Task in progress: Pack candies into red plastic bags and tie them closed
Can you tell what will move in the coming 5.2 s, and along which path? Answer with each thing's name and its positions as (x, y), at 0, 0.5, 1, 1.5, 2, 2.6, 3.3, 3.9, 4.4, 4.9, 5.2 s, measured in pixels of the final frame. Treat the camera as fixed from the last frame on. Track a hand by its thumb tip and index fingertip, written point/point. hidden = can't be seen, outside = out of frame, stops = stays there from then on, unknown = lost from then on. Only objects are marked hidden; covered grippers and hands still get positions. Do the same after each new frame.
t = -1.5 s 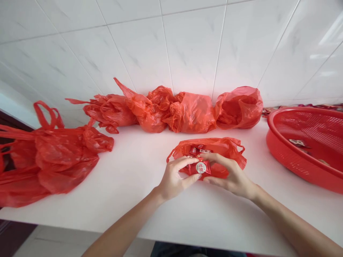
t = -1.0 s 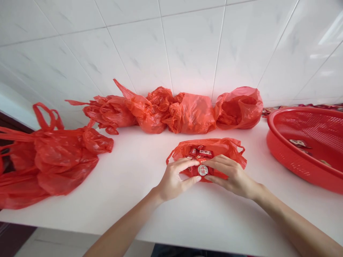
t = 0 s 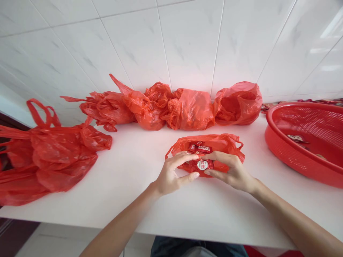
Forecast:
red candy with round white label: (203, 165) (202, 163) (202, 166) (207, 157) (207, 157) hidden hidden hidden hidden hidden hidden
red plastic bag: (207, 151) (207, 151) (207, 151) (207, 151) (208, 155) (210, 154) (213, 187) (209, 157) (208, 137) (223, 157) (219, 175)
left hand: (197, 173)/(199, 158) (196, 169)/(199, 157) (196, 168)/(200, 164) (190, 160)/(193, 150) (176, 155)/(179, 146) (168, 142)/(167, 130) (223, 76)/(233, 19) (201, 48)/outside (196, 67)/(200, 36) (197, 91)/(199, 81) (228, 93)/(244, 87)
right hand: (206, 171)/(199, 159) (207, 168)/(201, 158) (207, 171)/(200, 164) (209, 158)/(203, 146) (229, 144)/(231, 131) (246, 130)/(244, 128) unknown

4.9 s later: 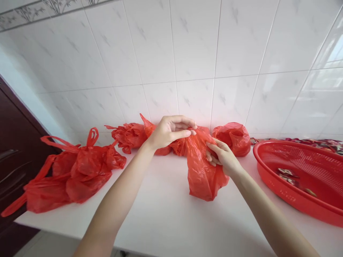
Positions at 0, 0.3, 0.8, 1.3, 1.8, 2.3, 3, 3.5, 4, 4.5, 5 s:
red plastic bag: (205, 166) (202, 174) (203, 176) (206, 177) (203, 177) (202, 167) (188, 169) (201, 174) (208, 194) (123, 159) (115, 164)
left hand: (194, 133)/(196, 128) (211, 134)/(219, 132) (194, 146)/(195, 142) (196, 170)/(201, 167) (203, 157)/(201, 156) (200, 139)/(203, 141) (177, 146)/(173, 149) (201, 144)/(200, 143) (208, 173)/(207, 175) (123, 147)/(118, 150) (116, 165)/(113, 160)
right hand: (205, 142)/(209, 148) (203, 158)/(207, 159) (200, 143)/(205, 163) (202, 146)/(198, 151) (200, 146)/(204, 155) (205, 147)/(199, 142) (207, 169)/(203, 172) (198, 150)/(200, 154) (201, 152)/(207, 158) (239, 127)/(243, 137) (223, 138)/(223, 146)

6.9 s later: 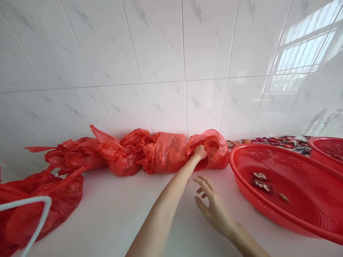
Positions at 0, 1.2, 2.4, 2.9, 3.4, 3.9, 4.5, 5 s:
red plastic bag: (210, 145) (203, 128) (158, 175) (154, 170) (179, 193) (191, 191) (176, 180) (179, 213)
left hand: (212, 149)/(209, 148) (184, 117)/(187, 117) (127, 139)/(134, 139) (140, 163)/(153, 151) (165, 192)/(170, 193) (178, 208)/(180, 191) (143, 184)/(146, 166) (155, 194)/(157, 182)
right hand: (198, 199)/(190, 182) (202, 183)/(206, 160) (199, 177)/(203, 159) (180, 168)/(185, 153) (191, 175)/(189, 172) (202, 197)/(200, 170) (209, 181)/(208, 172) (187, 211)/(178, 208)

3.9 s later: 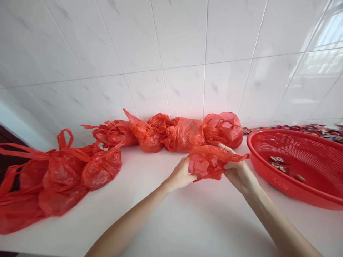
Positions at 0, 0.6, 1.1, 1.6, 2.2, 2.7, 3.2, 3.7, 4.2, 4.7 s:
red plastic bag: (212, 162) (199, 153) (201, 178) (195, 169) (195, 174) (195, 175) (199, 177) (193, 177) stops
left hand: (199, 175)/(201, 163) (170, 156)/(171, 142) (181, 163)/(181, 154) (165, 173)/(174, 160) (186, 180)/(202, 179) (178, 178)/(181, 166) (187, 182)/(190, 184) (182, 190)/(185, 185) (189, 178)/(192, 183) (168, 180)/(176, 184)
right hand: (223, 165)/(220, 146) (229, 154)/(228, 147) (211, 174)/(203, 172) (226, 174)/(219, 169) (218, 169)/(208, 170) (217, 182)/(217, 173) (217, 185)/(214, 174) (209, 181)/(204, 183) (207, 184)/(209, 184) (211, 183)/(212, 182)

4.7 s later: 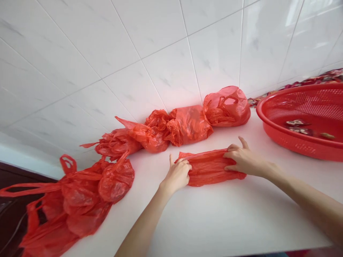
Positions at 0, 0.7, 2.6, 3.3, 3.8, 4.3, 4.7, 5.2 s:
red plastic colander: (308, 122) (308, 122) outside outside (338, 127) outside outside outside
handful of wrapped candies: (298, 127) (298, 127) (300, 126) (297, 137) (294, 147) (327, 149) (313, 152) (296, 156)
left hand: (183, 175)/(192, 176) (199, 167)/(197, 172) (199, 168)/(202, 168) (198, 168)/(201, 171) stops
right hand: (227, 166)/(228, 166) (230, 168)/(226, 160) (305, 141)/(285, 119) unknown

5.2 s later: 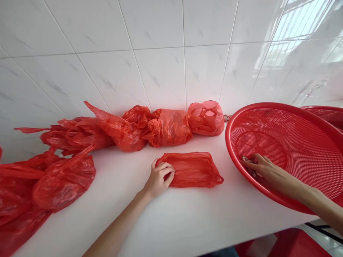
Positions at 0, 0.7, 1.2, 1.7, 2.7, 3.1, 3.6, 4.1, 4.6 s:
red plastic colander: (284, 156) (261, 152) (259, 158) (266, 165) (261, 141) (261, 140) (261, 143) (275, 150) (285, 150)
handful of wrapped candies: (250, 166) (248, 179) (244, 179) (249, 190) (236, 162) (238, 169) (242, 184) (291, 169) (281, 164)
left hand: (172, 172)/(175, 175) (171, 172)/(174, 174) (184, 172)/(187, 168) (225, 172)/(226, 176) (227, 173)/(224, 163) (226, 173)/(224, 164) (223, 170)/(222, 167) (239, 157)/(236, 157) (238, 163)/(233, 158)
right hand: (253, 172)/(236, 162) (245, 194)/(232, 176) (247, 187)/(233, 175) (251, 182)/(238, 177) (225, 163)/(228, 160) (227, 169)/(234, 171) (230, 187)/(232, 180) (266, 169)/(273, 165) (264, 157)/(269, 154)

